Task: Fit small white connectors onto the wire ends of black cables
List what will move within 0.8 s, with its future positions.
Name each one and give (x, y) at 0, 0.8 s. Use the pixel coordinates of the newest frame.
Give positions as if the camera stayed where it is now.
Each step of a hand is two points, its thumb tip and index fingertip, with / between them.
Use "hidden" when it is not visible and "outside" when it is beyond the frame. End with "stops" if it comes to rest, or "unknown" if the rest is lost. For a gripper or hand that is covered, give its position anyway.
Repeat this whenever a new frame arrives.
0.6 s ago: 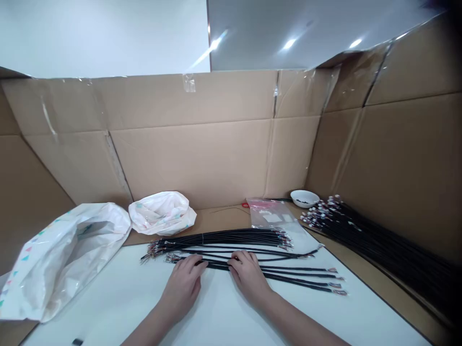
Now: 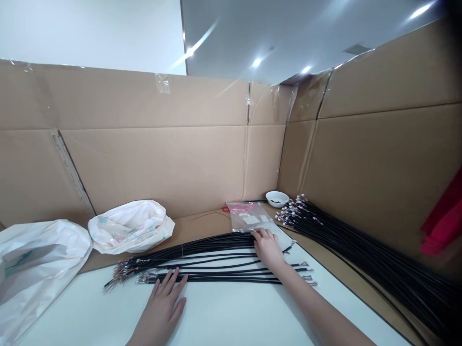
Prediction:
right hand: (251, 240)/(250, 234) (252, 226)/(253, 219)

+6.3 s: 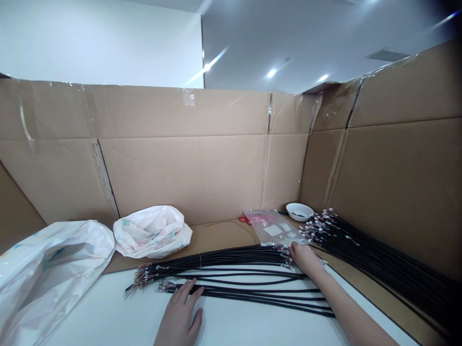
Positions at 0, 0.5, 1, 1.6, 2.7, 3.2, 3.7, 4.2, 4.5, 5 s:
small white connector: hidden hidden (209, 266) (209, 287) (156, 275) (157, 274) (161, 274) (163, 276) (167, 278) (177, 281)
black cable with exposed wires: (256, 301) (256, 301) (264, 305) (261, 306) (262, 300) (261, 297) (262, 295) (268, 292) (268, 292) (272, 286)
left hand: (195, 308)/(203, 289) (181, 293)/(190, 292) (192, 287)/(200, 278) (204, 296)/(210, 281) (166, 268)/(162, 269) (162, 270)/(159, 274) (166, 272)/(165, 274) (165, 274)/(164, 275) (171, 276)/(171, 278) (181, 279)/(181, 283)
right hand: (287, 250)/(292, 249) (292, 239)/(295, 242) (211, 261)/(211, 260) (208, 288)/(207, 277) (221, 294)/(222, 295) (227, 285)/(222, 290) (234, 287)/(215, 276) (237, 277)/(219, 266) (237, 277)/(220, 266) (236, 272)/(223, 263)

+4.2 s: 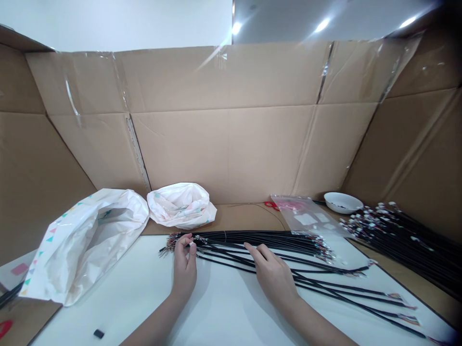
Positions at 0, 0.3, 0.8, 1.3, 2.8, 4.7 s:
small white connector: (191, 244) (195, 246) (204, 251) (209, 253) (218, 250) (218, 234)
black cable with exposed wires: (296, 277) (297, 277) (302, 273) (302, 283) (274, 298) (309, 275)
left hand: (194, 243)/(192, 244) (199, 246)/(199, 248) (207, 250)/(207, 253) (212, 253)/(211, 255) (221, 251)/(219, 253) (214, 223)/(205, 219)
right hand: (263, 258)/(245, 245) (264, 257)/(246, 244) (264, 253)/(249, 242) (268, 266)/(253, 261) (261, 242)/(243, 244) (268, 211)/(263, 214)

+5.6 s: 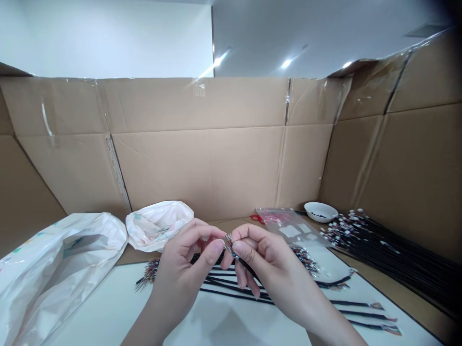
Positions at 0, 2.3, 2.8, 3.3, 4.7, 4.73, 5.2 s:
black cable with exposed wires: (282, 306) (338, 319) (320, 319) (324, 315) (266, 300) stops
right hand: (228, 239)/(228, 254) (261, 237)/(252, 243) (252, 237)/(245, 246) (251, 245)/(245, 249) unknown

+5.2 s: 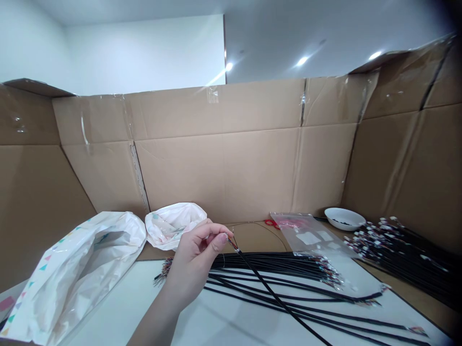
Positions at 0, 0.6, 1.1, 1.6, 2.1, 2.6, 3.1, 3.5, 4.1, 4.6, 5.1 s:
black cable with exposed wires: (284, 304) (288, 300) (287, 304) (289, 300) (284, 302) (287, 307) (289, 305) (291, 304) (299, 298) (322, 292) (326, 296)
left hand: (228, 230)/(233, 239) (233, 232)/(239, 237) (237, 237)/(241, 241) (233, 233)/(235, 243) (231, 242)/(239, 233) (237, 241)/(242, 248) (243, 242)/(241, 247) (238, 237)/(241, 252) (229, 228)/(231, 225) (236, 237)/(240, 227) (239, 241)/(235, 238)

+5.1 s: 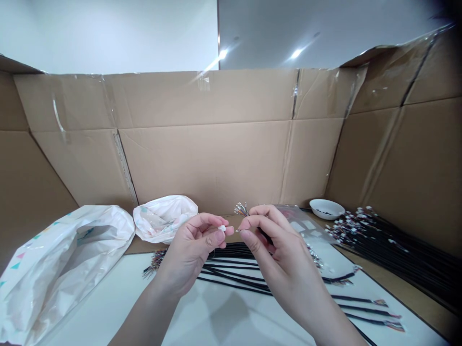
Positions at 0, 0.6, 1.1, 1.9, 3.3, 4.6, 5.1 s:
small white connector: (222, 229) (222, 229) (228, 240) (231, 239) (231, 239) (231, 239) (228, 235)
black cable with exposed wires: (307, 280) (302, 287) (300, 292) (301, 292) (300, 296) stops
left hand: (227, 231)/(222, 228) (229, 233)/(223, 222) (237, 247)/(225, 238) (240, 247)/(234, 236) (230, 240)/(238, 235) (231, 240)/(238, 236) (226, 238)/(234, 230)
right hand: (246, 229)/(238, 236) (243, 233)/(236, 243) (240, 240)/(234, 249) (243, 236)/(238, 249) (244, 235)/(240, 245) (241, 233)/(237, 247) (243, 232)/(236, 230)

